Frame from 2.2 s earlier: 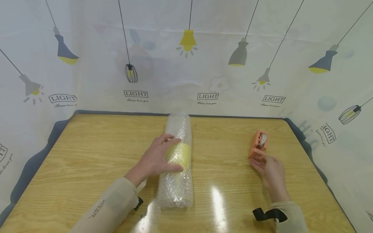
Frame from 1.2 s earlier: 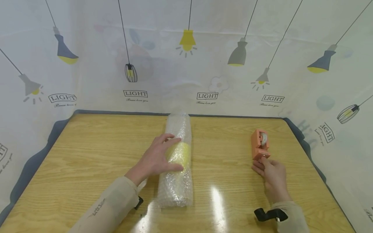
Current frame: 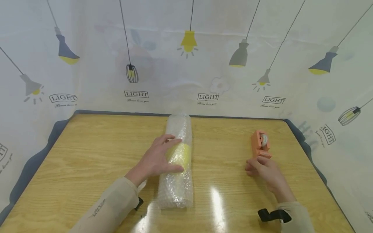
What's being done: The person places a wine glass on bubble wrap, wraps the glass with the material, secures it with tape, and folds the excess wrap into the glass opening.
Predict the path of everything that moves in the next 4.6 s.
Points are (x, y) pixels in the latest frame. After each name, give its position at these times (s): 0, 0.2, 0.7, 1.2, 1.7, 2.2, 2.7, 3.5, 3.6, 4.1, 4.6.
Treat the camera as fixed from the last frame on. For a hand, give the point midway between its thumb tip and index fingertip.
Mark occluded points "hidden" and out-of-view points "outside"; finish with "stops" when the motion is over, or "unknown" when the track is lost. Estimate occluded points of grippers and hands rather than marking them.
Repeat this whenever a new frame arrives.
piece of clear tape: (248, 163) (242, 162) (228, 159) (216, 159) (206, 158) (196, 157) (186, 154) (182, 154) stops
right hand: (245, 160) (240, 157) (226, 157) (215, 155) (205, 154) (197, 154) (188, 154) stops

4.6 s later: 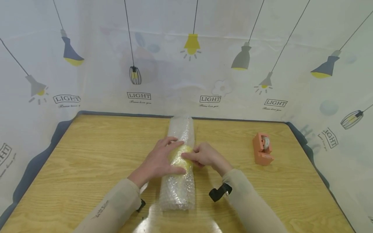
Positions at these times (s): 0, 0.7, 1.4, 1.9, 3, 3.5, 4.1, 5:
yellow glass wrapped in bubble wrap: (180, 162) (179, 162) (178, 162) (178, 163) (177, 163) (180, 153) (184, 143) (189, 138)
left hand: (185, 154) (184, 154) (184, 154) (181, 145) (175, 149) (178, 141) (180, 134) (180, 130)
right hand: (190, 157) (190, 157) (191, 159) (192, 158) (186, 153) (188, 146) (191, 137) (195, 138)

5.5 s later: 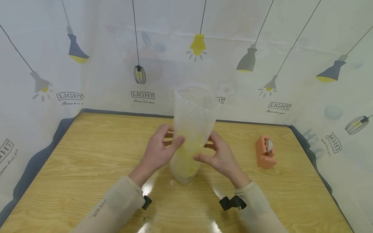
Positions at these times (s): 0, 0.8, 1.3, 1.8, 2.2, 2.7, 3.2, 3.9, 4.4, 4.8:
yellow glass wrapped in bubble wrap: (191, 140) (191, 140) (189, 141) (189, 141) (189, 142) (189, 142) (191, 145) (190, 147) stops
left hand: (183, 134) (182, 133) (182, 127) (183, 129) (183, 131) (182, 133) (189, 140) stops
right hand: (197, 141) (196, 135) (196, 134) (199, 135) (199, 135) (198, 134) (200, 137) (206, 133) (199, 136) (197, 138)

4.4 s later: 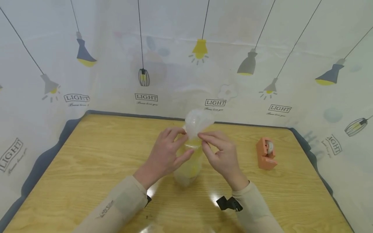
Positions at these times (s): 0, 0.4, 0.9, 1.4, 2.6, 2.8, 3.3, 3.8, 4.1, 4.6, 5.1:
yellow glass wrapped in bubble wrap: (192, 148) (192, 149) (191, 150) (190, 152) (189, 155) (190, 156) stops
left hand: (193, 141) (192, 142) (191, 138) (192, 139) (191, 145) (191, 146) (190, 142) (191, 147) (190, 149) (191, 150) (192, 146)
right hand: (201, 137) (199, 138) (199, 138) (202, 133) (198, 133) (198, 134) (196, 136) (195, 140) (193, 141) stops

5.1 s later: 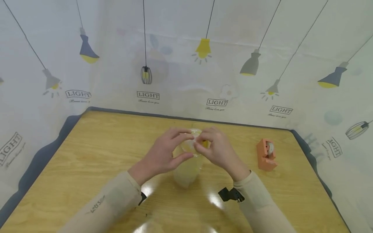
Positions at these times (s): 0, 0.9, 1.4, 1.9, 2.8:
left hand: (194, 146) (193, 151) (193, 152) (196, 151) (195, 154)

